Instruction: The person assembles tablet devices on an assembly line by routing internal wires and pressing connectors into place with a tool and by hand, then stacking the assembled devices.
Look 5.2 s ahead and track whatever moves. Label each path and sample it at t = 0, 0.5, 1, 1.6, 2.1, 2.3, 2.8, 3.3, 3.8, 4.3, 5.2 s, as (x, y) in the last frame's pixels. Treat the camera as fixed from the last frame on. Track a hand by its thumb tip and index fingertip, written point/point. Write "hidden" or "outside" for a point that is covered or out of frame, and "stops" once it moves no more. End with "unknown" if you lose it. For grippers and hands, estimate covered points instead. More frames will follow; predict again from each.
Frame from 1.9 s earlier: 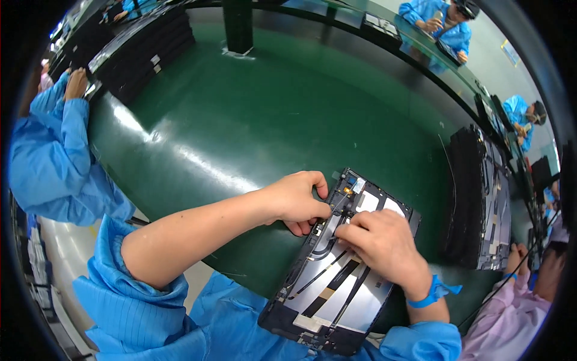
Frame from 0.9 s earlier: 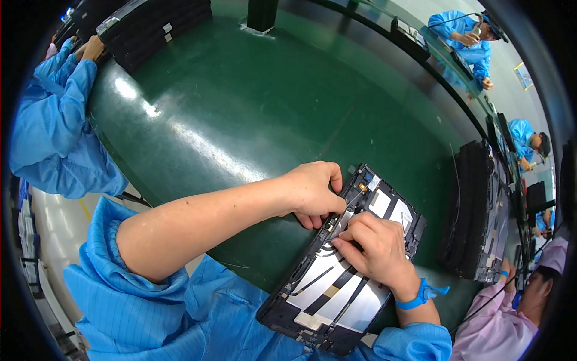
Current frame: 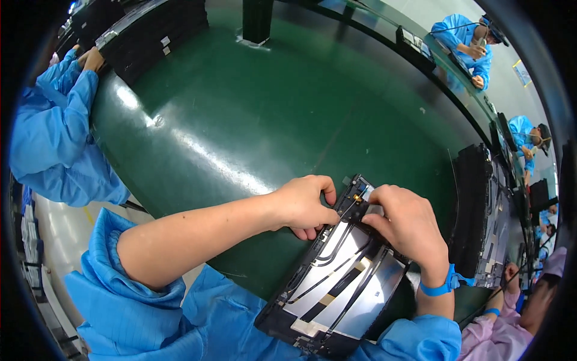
open tablet assembly: (338, 269) (337, 271) (343, 269) (349, 266) (355, 270) (345, 254) (201, 85) (196, 81) stops
open tablet assembly: (494, 217) (494, 217) (494, 217) (494, 217) (494, 217) (494, 217) (494, 217) (494, 217) (490, 209) (347, 244) (348, 271)
thin black pry tool: hidden (361, 196) (355, 194) (347, 192) (368, 270) (373, 295) (427, 287) (470, 276) (501, 263) hidden hidden
left hand: (340, 221)/(329, 207) (337, 219)/(325, 205) (320, 238)/(332, 220) (313, 235)/(329, 217) (278, 332)/(283, 270) (278, 329)/(281, 283) (156, 135)/(148, 90) (420, 294)/(433, 247) (489, 241)/(471, 213) (258, 297)/(258, 248) (262, 337)/(271, 304)
right hand: (367, 218)/(375, 202) (350, 210)/(357, 205) (345, 206)/(355, 203) (342, 209)/(352, 202) (411, 261)/(427, 263) (359, 311)/(373, 305) (205, 110)/(225, 114) (508, 242)/(509, 246) (495, 257)/(492, 253) (354, 321)/(364, 301) (400, 232)/(415, 213)

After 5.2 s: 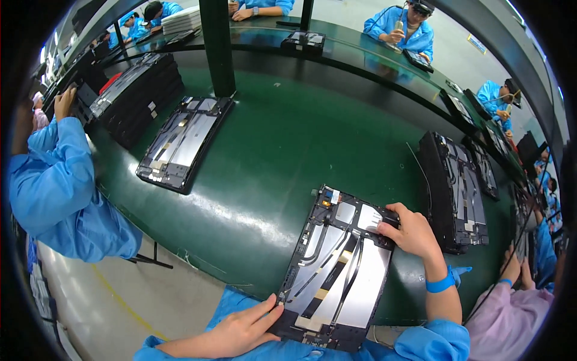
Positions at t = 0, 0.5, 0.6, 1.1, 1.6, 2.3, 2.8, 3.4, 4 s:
thin black pry tool: hidden (345, 260) (333, 270) (345, 235) (354, 206) (347, 221) (345, 222) (343, 222) (351, 218)
left hand: (278, 341)/(279, 307) (279, 319)/(280, 293) (289, 309)/(287, 288) (306, 336)/(319, 310) (304, 249)/(304, 231) (309, 235)/(303, 224) (307, 236)/(301, 225) (307, 233)/(302, 222) (311, 233)/(305, 223)
right hand: (379, 226)/(390, 206) (342, 264)/(340, 255) (328, 278)/(328, 267) (297, 274)/(292, 270) (342, 218)/(347, 209) (339, 216)/(344, 212) (337, 216)/(343, 212) (341, 218)/(344, 212) (338, 221)/(351, 221)

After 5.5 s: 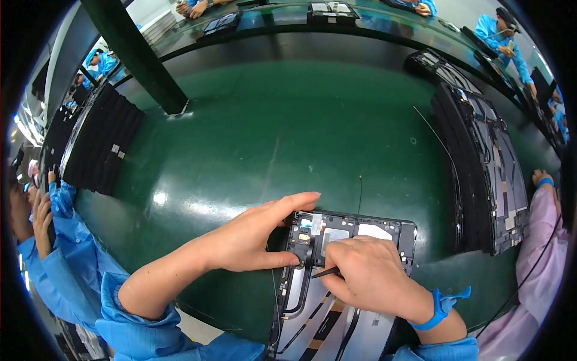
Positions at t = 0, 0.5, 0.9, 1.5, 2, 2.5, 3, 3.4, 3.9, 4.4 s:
open tablet assembly: (343, 293) (341, 299) (334, 302) (331, 302) (342, 297) stops
thin black pry tool: (325, 273) (329, 262) (391, 242) (380, 250) (408, 254) (416, 255) (408, 250) (424, 244) (405, 231) (427, 249)
left hand: (294, 263)/(315, 195) (315, 240)/(351, 198) (350, 298)/(318, 272) (354, 286)/(314, 253) (372, 299)/(370, 265) (369, 303)/(380, 274) (363, 300)/(379, 273) (378, 301)/(390, 260) (378, 300)/(385, 257) (381, 306)/(389, 265)
right hand: (328, 275)/(339, 267) (334, 270)/(342, 262) (386, 245)/(396, 242) (375, 254)/(391, 252) (389, 267)/(398, 261) (397, 272)/(407, 270) (397, 270)/(406, 268) (407, 252)/(419, 243) (400, 259)/(406, 247) (412, 258)/(419, 254)

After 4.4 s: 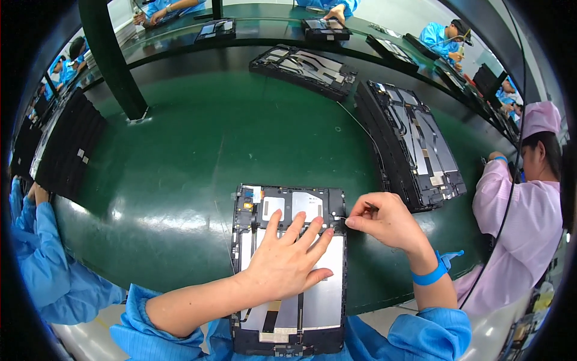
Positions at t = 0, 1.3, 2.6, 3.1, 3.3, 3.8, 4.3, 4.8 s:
open tablet assembly: (289, 269) (292, 262) (292, 268) (292, 263) (291, 266) (278, 281) stops
thin black pry tool: (361, 215) (353, 229) (357, 230) (316, 249) (297, 257) (249, 273) (256, 281) (247, 261)
left hand: (329, 271)/(327, 232) (332, 279)/(324, 234) (331, 274)/(325, 226) (333, 273)/(325, 226) (332, 271)/(323, 224) (221, 320)/(207, 298) (256, 329)/(243, 307) (256, 331)/(241, 308)
right hand: (348, 223)/(355, 221) (342, 240)/(354, 235) (343, 231)/(358, 231) (340, 239)/(339, 238) (343, 232)/(350, 229) (256, 284)/(243, 271) (260, 287)/(257, 275) (251, 277)/(255, 267)

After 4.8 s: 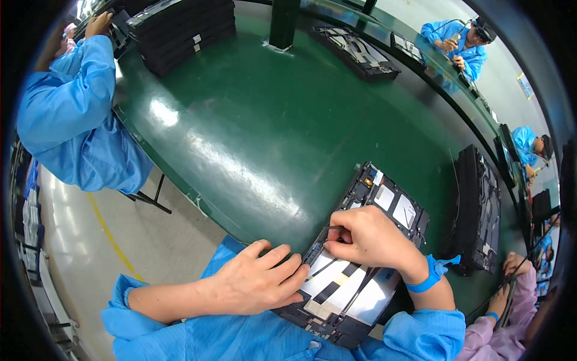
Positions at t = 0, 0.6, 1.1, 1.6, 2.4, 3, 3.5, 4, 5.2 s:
open tablet assembly: (356, 257) (362, 258) (363, 249) (362, 247) (358, 246) (365, 247) (356, 247) (352, 251) (346, 244)
thin black pry tool: (335, 228) (339, 219) (347, 224) (343, 232) (367, 183) (358, 180) hidden hidden hidden
left hand: (298, 297)/(303, 269) (318, 296)/(321, 250) (317, 294)/(321, 247) (314, 295)/(319, 248) (335, 231)/(330, 206) (340, 208)/(332, 195) (345, 204)/(336, 193) stops
right hand: (332, 244)/(338, 237) (331, 239)/(343, 231) (333, 240)/(346, 232) (334, 241)/(344, 234) (357, 202)/(363, 200) (352, 199)/(356, 196) (363, 229)/(367, 222) (358, 237)/(357, 232) (358, 220)/(363, 217)

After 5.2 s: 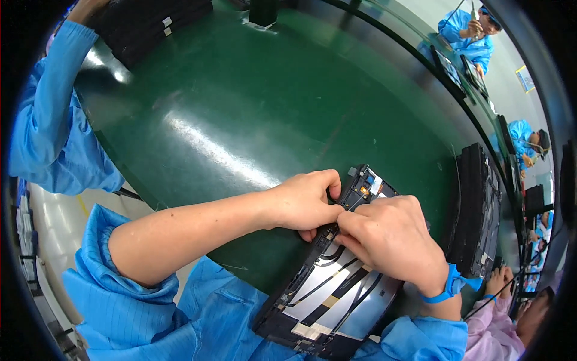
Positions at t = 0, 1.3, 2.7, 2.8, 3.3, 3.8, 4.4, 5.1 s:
open tablet assembly: (338, 264) (344, 272) (276, 174) (224, 117) (194, 62) stops
open tablet assembly: (488, 212) (488, 212) (488, 212) (488, 212) (488, 212) (476, 212) (423, 218) (349, 227)
left hand: (342, 213)/(330, 201) (329, 227)/(336, 206) (218, 255)/(209, 179) (176, 192)/(159, 122) (222, 254)/(228, 237) (459, 250)/(446, 227) (326, 268)/(335, 214) (256, 295)/(263, 254)
right hand: (352, 236)/(358, 232) (352, 206)/(359, 202) (303, 234)/(327, 229) (251, 159)/(276, 160) (403, 162)/(405, 151) (480, 249)/(476, 257) (396, 306)/(410, 283) (398, 175)/(404, 178)

